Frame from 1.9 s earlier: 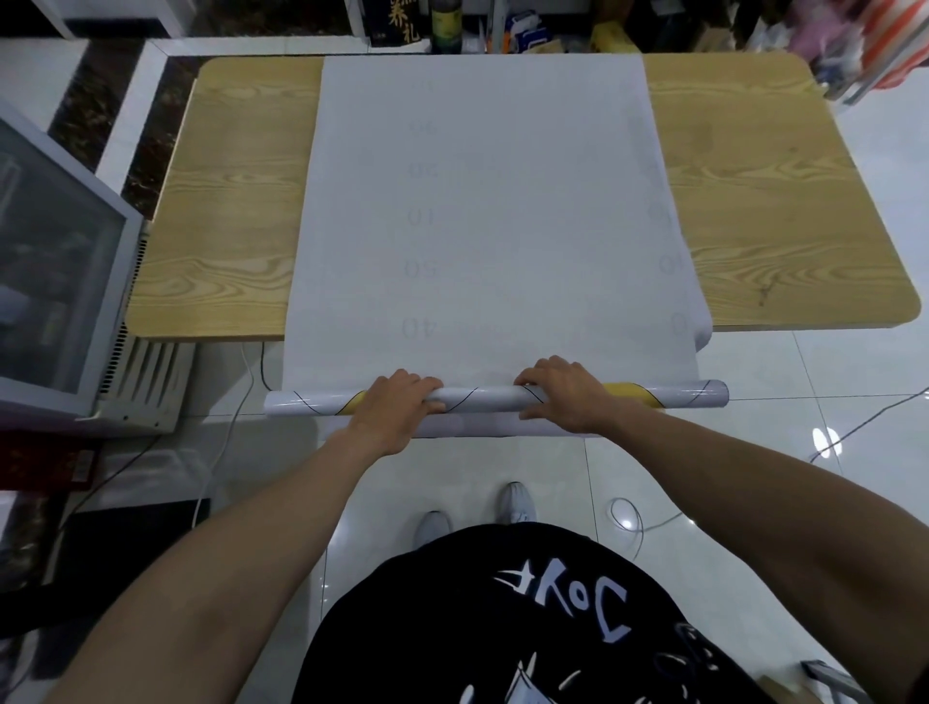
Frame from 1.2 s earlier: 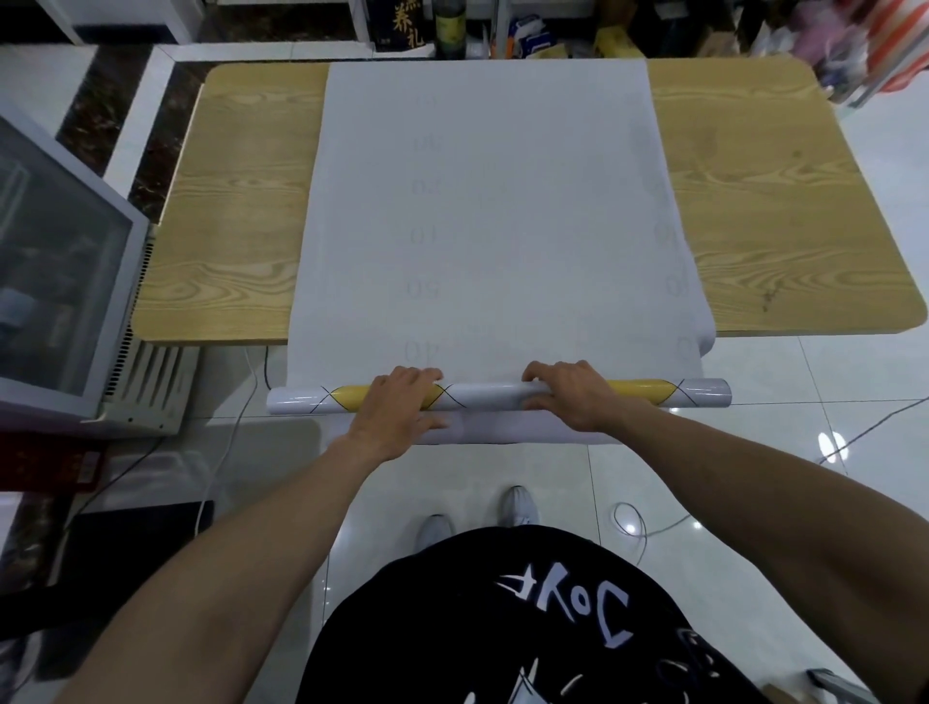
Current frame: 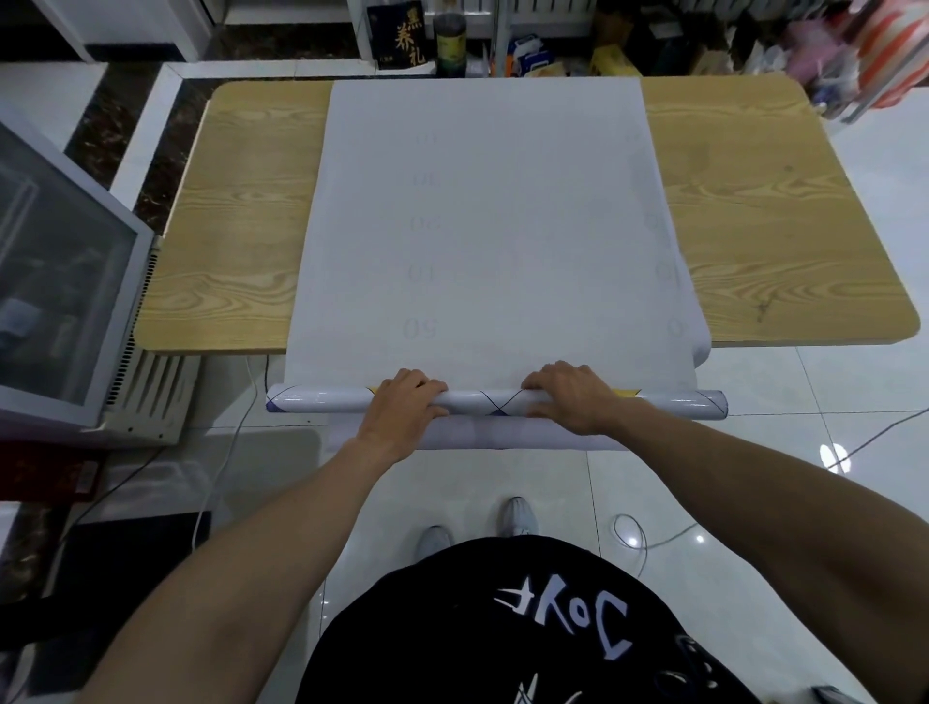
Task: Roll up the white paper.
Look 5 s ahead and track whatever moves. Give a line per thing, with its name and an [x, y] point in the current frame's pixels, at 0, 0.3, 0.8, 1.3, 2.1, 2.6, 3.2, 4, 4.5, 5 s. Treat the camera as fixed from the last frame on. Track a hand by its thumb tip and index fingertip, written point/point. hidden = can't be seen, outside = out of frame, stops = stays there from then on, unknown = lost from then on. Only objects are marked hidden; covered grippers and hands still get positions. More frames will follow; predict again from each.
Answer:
white paper sheet with blue and yellow diamond pattern: [491, 269] [491, 268] [492, 267] [490, 260] [489, 259] [488, 255] [488, 254] [494, 244] [499, 235] [488, 229]
left hand: [443, 407]/[441, 390] [451, 409]/[443, 383] [449, 408]/[441, 381] [449, 407]/[440, 381] [448, 399]/[439, 387] [448, 402]/[434, 379] [440, 393]/[428, 375] [445, 364]/[431, 343] [439, 354]/[428, 333] [438, 342]/[425, 322]
right hand: [523, 406]/[525, 384] [526, 407]/[529, 382] [528, 410]/[531, 382] [536, 410]/[531, 376] [530, 405]/[534, 377] [537, 395]/[538, 372] [538, 389]/[541, 361] [547, 372]/[548, 330] [546, 364]/[545, 321] [543, 353]/[549, 313]

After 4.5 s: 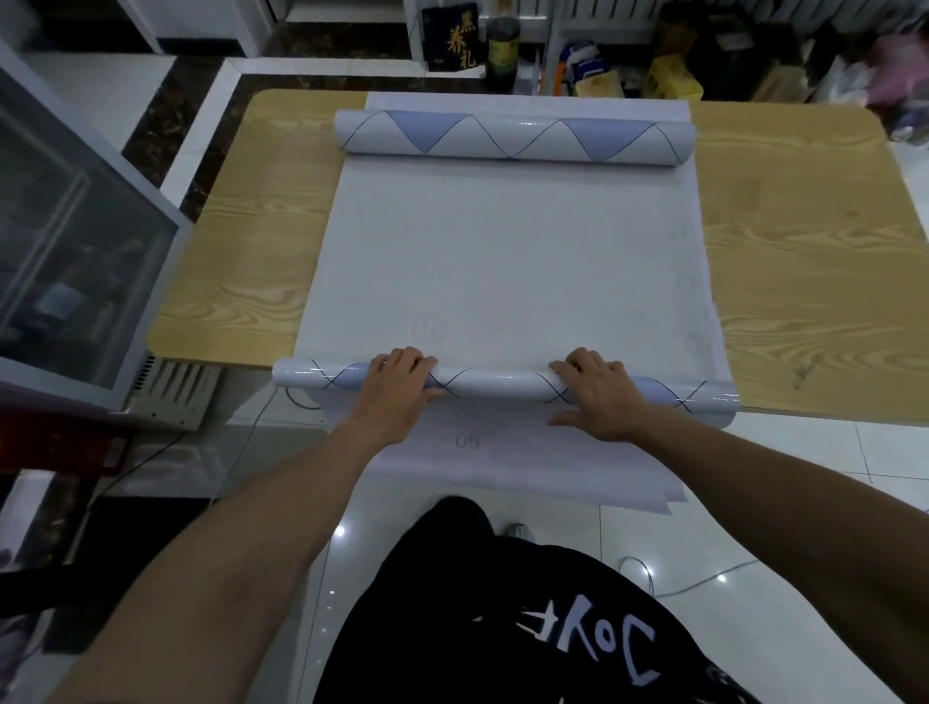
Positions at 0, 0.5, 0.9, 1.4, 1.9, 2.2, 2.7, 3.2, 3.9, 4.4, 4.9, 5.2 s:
white paper sheet with blue and yellow diamond pattern: [511, 271] [500, 264] [504, 256] [505, 253] [510, 259] [511, 259] [512, 262] [511, 267] [513, 275] stops
left hand: [437, 390]/[428, 366] [436, 378]/[427, 354] [436, 349]/[424, 345] [435, 348]/[423, 335] [437, 355]/[425, 331] [439, 338]/[426, 317] [438, 342]/[423, 318] [439, 339]/[417, 324] [436, 327]/[421, 316] [433, 325]/[423, 313] [434, 315]/[422, 306] [441, 326]/[426, 307]
right hand: [548, 413]/[553, 365] [546, 401]/[558, 357] [550, 372]/[564, 350] [552, 363]/[568, 339] [558, 358]/[572, 338] [558, 356]/[569, 326] [555, 354]/[572, 324] [555, 354]/[573, 326] [556, 346]/[568, 321] [557, 351]/[574, 322] [560, 341]/[578, 317] [561, 343]/[576, 313]

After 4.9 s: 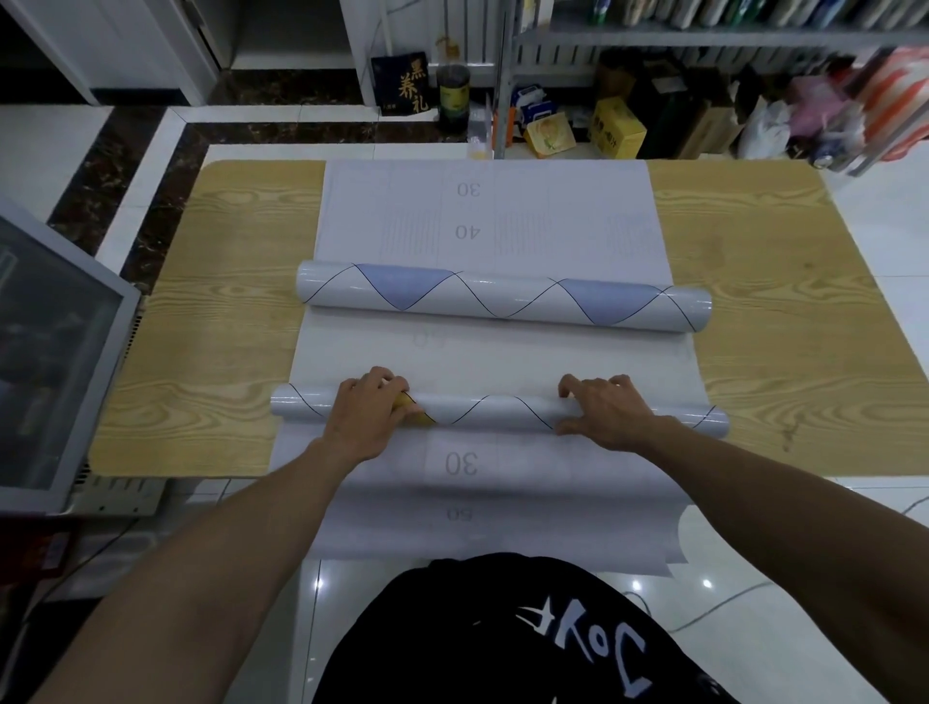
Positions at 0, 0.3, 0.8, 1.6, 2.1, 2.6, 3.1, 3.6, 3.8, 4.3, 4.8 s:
white paper sheet with blue and yellow diamond pattern: [501, 357] [497, 360] [502, 372] [506, 380] [507, 389] [509, 393] [508, 394] [510, 400] stops
left hand: [417, 403]/[403, 392] [426, 417]/[407, 392] [429, 418]/[411, 397] [427, 415]/[424, 394] [432, 413]/[421, 401] [430, 418]/[420, 395] [431, 416]/[416, 387] [433, 417]/[421, 393] [431, 434]/[416, 404] stops
right hand: [551, 423]/[567, 393] [553, 425]/[564, 388] [557, 409]/[564, 385] [554, 432]/[559, 393] [555, 440]/[559, 394] [559, 435]/[567, 388] [561, 433]/[568, 388] [566, 444]/[572, 401] [565, 431]/[574, 408] [571, 427]/[576, 401] [572, 431]/[580, 402]

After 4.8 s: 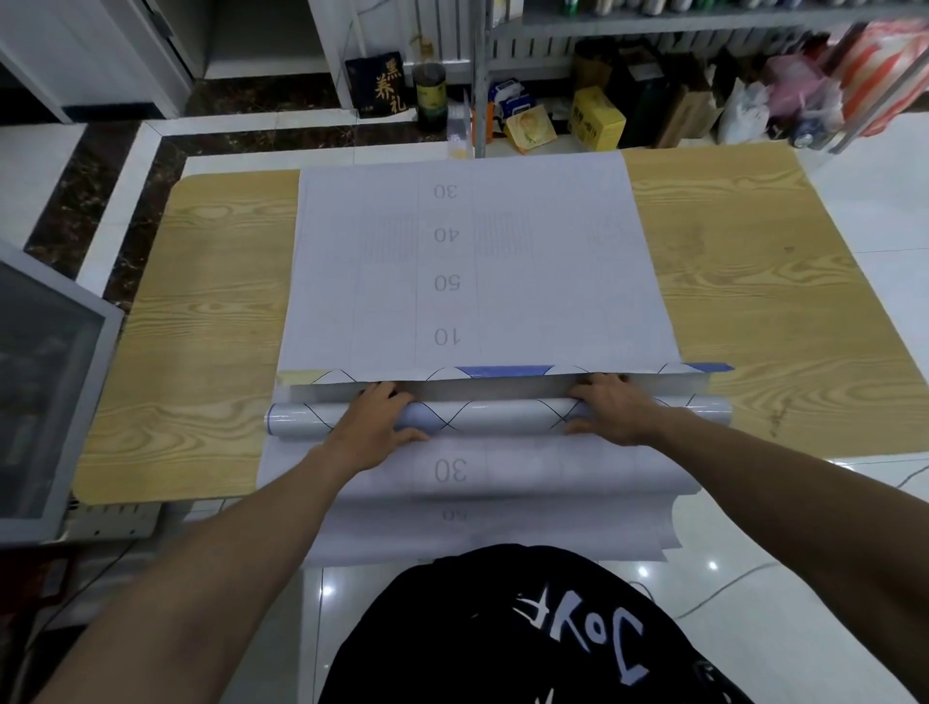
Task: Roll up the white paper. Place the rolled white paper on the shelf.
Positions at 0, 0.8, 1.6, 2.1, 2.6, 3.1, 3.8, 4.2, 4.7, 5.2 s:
white paper sheet with blue and yellow diamond pattern: [498, 406] [500, 407] [502, 407] [509, 412] [690, 433] outside outside outside outside outside
left hand: [426, 438]/[407, 412] [432, 424]/[414, 400] [434, 408]/[426, 376] [450, 418]/[438, 391] [602, 416]/[601, 378] [908, 462]/[908, 418] outside outside outside outside
right hand: [561, 429]/[568, 399] [559, 412]/[569, 395] [534, 412]/[533, 386] [534, 422]/[536, 393] [717, 456]/[728, 424] outside outside outside outside outside

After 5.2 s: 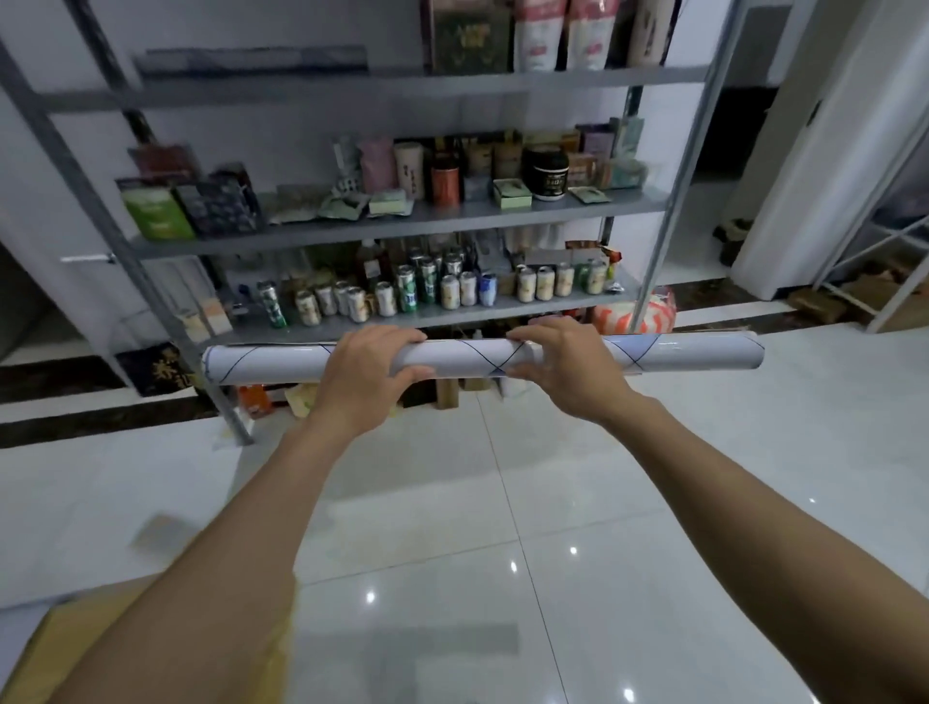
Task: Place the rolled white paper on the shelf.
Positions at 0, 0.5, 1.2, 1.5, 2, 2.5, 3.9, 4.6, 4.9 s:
white paper sheet with blue and yellow diamond pattern: [483, 357] [404, 205] [324, 69] [282, 50] [260, 47] [262, 60] stops
left hand: [430, 367]/[418, 336] [366, 213]/[355, 193] [290, 77]/[280, 65] [250, 53]/[244, 37] [232, 53]/[228, 43] [234, 65]/[232, 56] [214, 52]/[206, 35] [207, 147]/[186, 136] [216, 225]/[183, 224]
right hand: [509, 367]/[510, 333] [421, 213]/[422, 192] [335, 80]/[334, 63] [293, 59]/[294, 41] [266, 53]/[267, 40] [265, 63]/[267, 52] [233, 51]/[238, 33] [226, 128]/[220, 114] [225, 208]/[212, 203]

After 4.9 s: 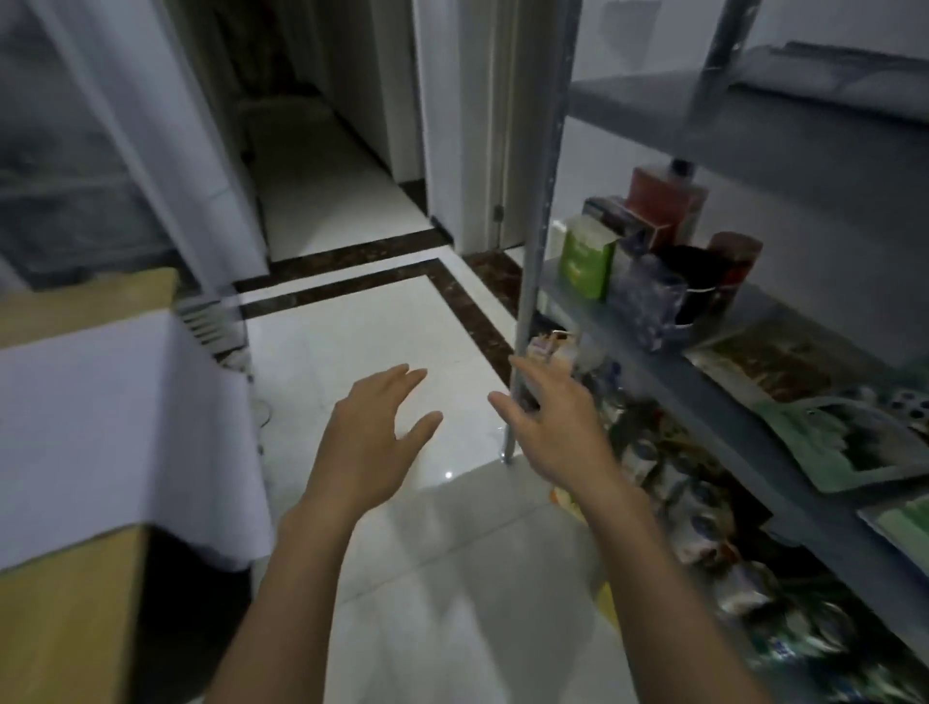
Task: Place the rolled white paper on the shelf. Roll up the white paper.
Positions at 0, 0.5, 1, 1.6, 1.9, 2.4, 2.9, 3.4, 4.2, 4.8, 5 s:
left hand: [436, 408]/[421, 365] outside unknown
right hand: [489, 387]/[508, 352] outside unknown

